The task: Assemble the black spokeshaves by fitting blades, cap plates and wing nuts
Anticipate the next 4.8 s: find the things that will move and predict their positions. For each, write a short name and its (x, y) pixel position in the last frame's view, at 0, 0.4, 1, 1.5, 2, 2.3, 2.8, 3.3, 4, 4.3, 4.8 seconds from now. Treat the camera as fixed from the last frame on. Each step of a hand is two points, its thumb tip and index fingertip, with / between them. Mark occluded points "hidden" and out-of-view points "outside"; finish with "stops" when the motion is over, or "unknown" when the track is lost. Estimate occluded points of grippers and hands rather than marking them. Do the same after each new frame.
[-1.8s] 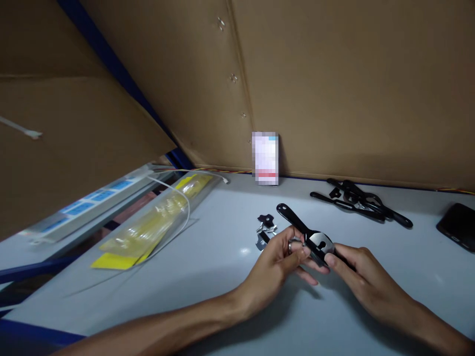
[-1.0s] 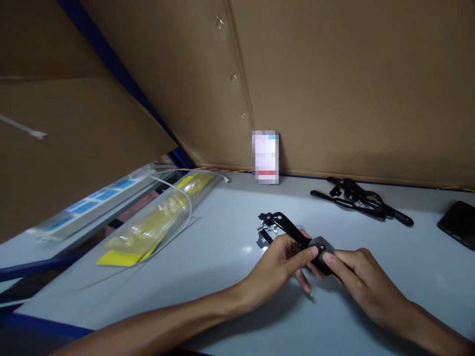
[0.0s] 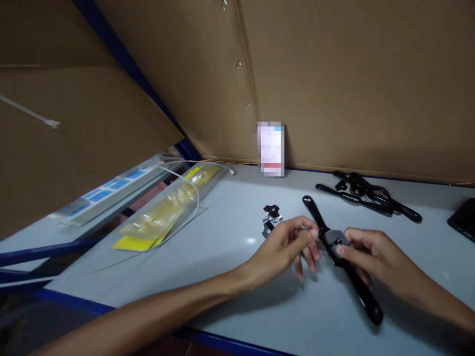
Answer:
black spokeshave body: (335, 251) (344, 246) stops
black cap plate: (272, 211) (272, 211) (272, 211) (272, 211) (272, 211) (272, 210) (272, 210) (272, 210) (277, 199) (313, 250) (323, 283)
left hand: (320, 230)/(318, 238) (281, 186)/(280, 189) (275, 192)/(274, 198) (292, 218)/(300, 218) (273, 199)/(280, 200) (276, 207)/(283, 206) (298, 233)/(297, 218) (266, 207)/(278, 204) (278, 200)/(273, 202) (311, 243)/(312, 238) (317, 273)/(322, 276)
right hand: (334, 249)/(357, 262) (342, 244)/(365, 250) (345, 243)/(364, 253) (350, 237)/(369, 253) (355, 221)/(369, 241) (355, 223)/(371, 242) (354, 223)/(370, 240) (352, 227)/(362, 240) (353, 224)/(367, 241) (342, 244)/(355, 266) (335, 272)/(335, 287)

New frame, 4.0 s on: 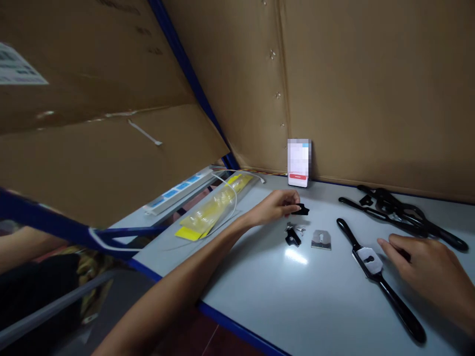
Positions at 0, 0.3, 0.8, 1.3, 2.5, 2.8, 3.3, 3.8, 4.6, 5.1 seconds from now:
black cap plate: (301, 210) (334, 263) (346, 300) (372, 257) (369, 263) stops
small silver thumb screw: hidden hidden hidden hidden hidden hidden hidden (321, 233) (364, 250) (363, 252)
left hand: (301, 210)/(297, 212) (332, 255)/(334, 251) (338, 287)/(343, 291) (311, 223)/(320, 219) (296, 223)/(300, 225) (300, 233)/(300, 234) (296, 227)/(300, 232) (322, 230)/(317, 228) (384, 258)/(361, 254) (365, 254)/(361, 258)
right hand: (379, 244)/(396, 264) (365, 262)/(380, 288) (357, 290)/(358, 307) (385, 256)/(392, 268) (383, 251)/(394, 262) (389, 245)/(398, 261) (395, 245)/(411, 265) (368, 254)/(370, 276) (370, 253)/(367, 270) (381, 255)/(403, 279)

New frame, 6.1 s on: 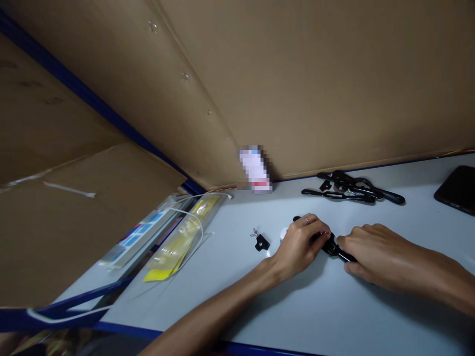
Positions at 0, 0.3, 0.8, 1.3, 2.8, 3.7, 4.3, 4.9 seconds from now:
left hand: (326, 234)/(331, 239) (330, 239)/(334, 247) (325, 237)/(331, 244) (326, 243)/(330, 239) (322, 240)/(332, 244) (316, 237)/(328, 243) (318, 244)/(338, 245) (317, 244)/(330, 250)
right hand: (355, 258)/(352, 260) (366, 257)/(360, 259) (352, 263)/(349, 264) stops

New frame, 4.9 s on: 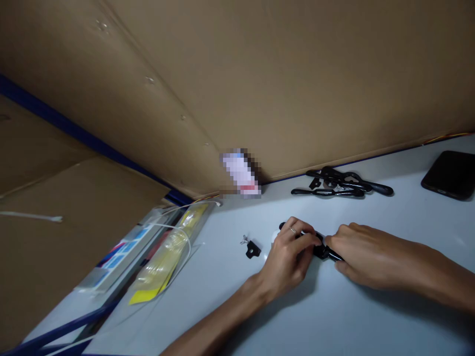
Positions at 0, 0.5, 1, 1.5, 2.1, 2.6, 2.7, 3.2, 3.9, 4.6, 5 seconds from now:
black spokeshave body: (319, 247) (319, 247) (319, 247) (319, 248) (319, 246) (320, 247) (321, 247) (329, 240) stops
black cap plate: (320, 245) (319, 244) (319, 247) (319, 245) (319, 242) (320, 246) (323, 245) (329, 236) stops
small silver thumb screw: hidden hidden hidden (314, 240) (315, 241) (322, 238) (323, 237) (329, 234) (326, 232) stops
left hand: (309, 245)/(322, 250) (310, 246)/(320, 249) (310, 248)/(322, 246) (311, 242)/(314, 243) (311, 245)/(317, 236) (309, 245)/(323, 247) (308, 247)/(325, 251) (321, 251)/(326, 223) (322, 245)/(321, 233) (319, 246)/(321, 231) (318, 247)/(321, 229)
right hand: (347, 259)/(341, 262) (347, 257)/(340, 260) (348, 256)/(339, 260) (347, 257)/(339, 259) (344, 260)/(339, 262) (345, 258)/(341, 263) (346, 257)/(341, 263) (365, 246)/(347, 242) (348, 239)/(335, 240) (345, 240)/(341, 240) (345, 239)/(342, 241)

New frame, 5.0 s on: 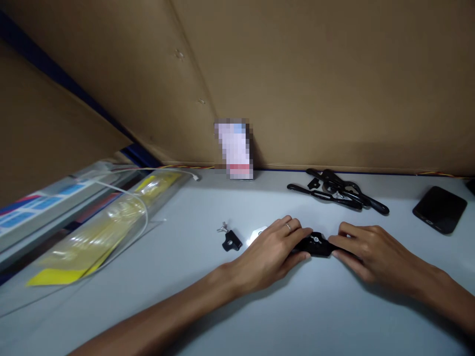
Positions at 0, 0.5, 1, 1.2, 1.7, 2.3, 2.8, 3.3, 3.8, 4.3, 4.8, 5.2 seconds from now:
left hand: (310, 253)/(314, 235) (309, 251)/(314, 235) (307, 252)/(311, 236) (307, 251)/(305, 243) (307, 252)/(309, 239) (307, 252)/(304, 244) (307, 253)/(305, 244) (309, 253)/(304, 246) (309, 252)/(305, 247) (308, 255)/(313, 238) (311, 255)/(318, 234) (313, 256)/(320, 234)
right hand: (338, 250)/(331, 250) (337, 249)/(320, 234) (338, 250)/(319, 237) (338, 249)/(320, 238) (338, 250)/(320, 238) (337, 249)/(330, 250) (338, 249)/(323, 241) stops

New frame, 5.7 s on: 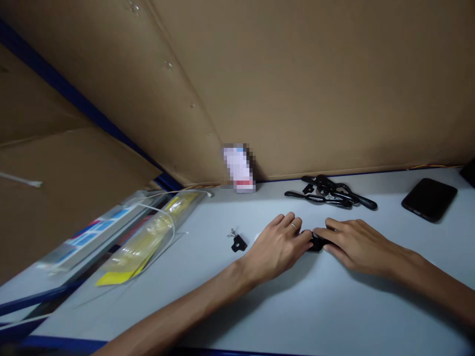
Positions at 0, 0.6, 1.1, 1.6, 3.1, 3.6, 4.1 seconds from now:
left hand: (309, 240)/(303, 243) (302, 234)/(307, 237) (305, 233)/(296, 246) (306, 241)/(308, 238) (299, 243)/(304, 235) (301, 242)/(307, 232) (307, 243)/(306, 234)

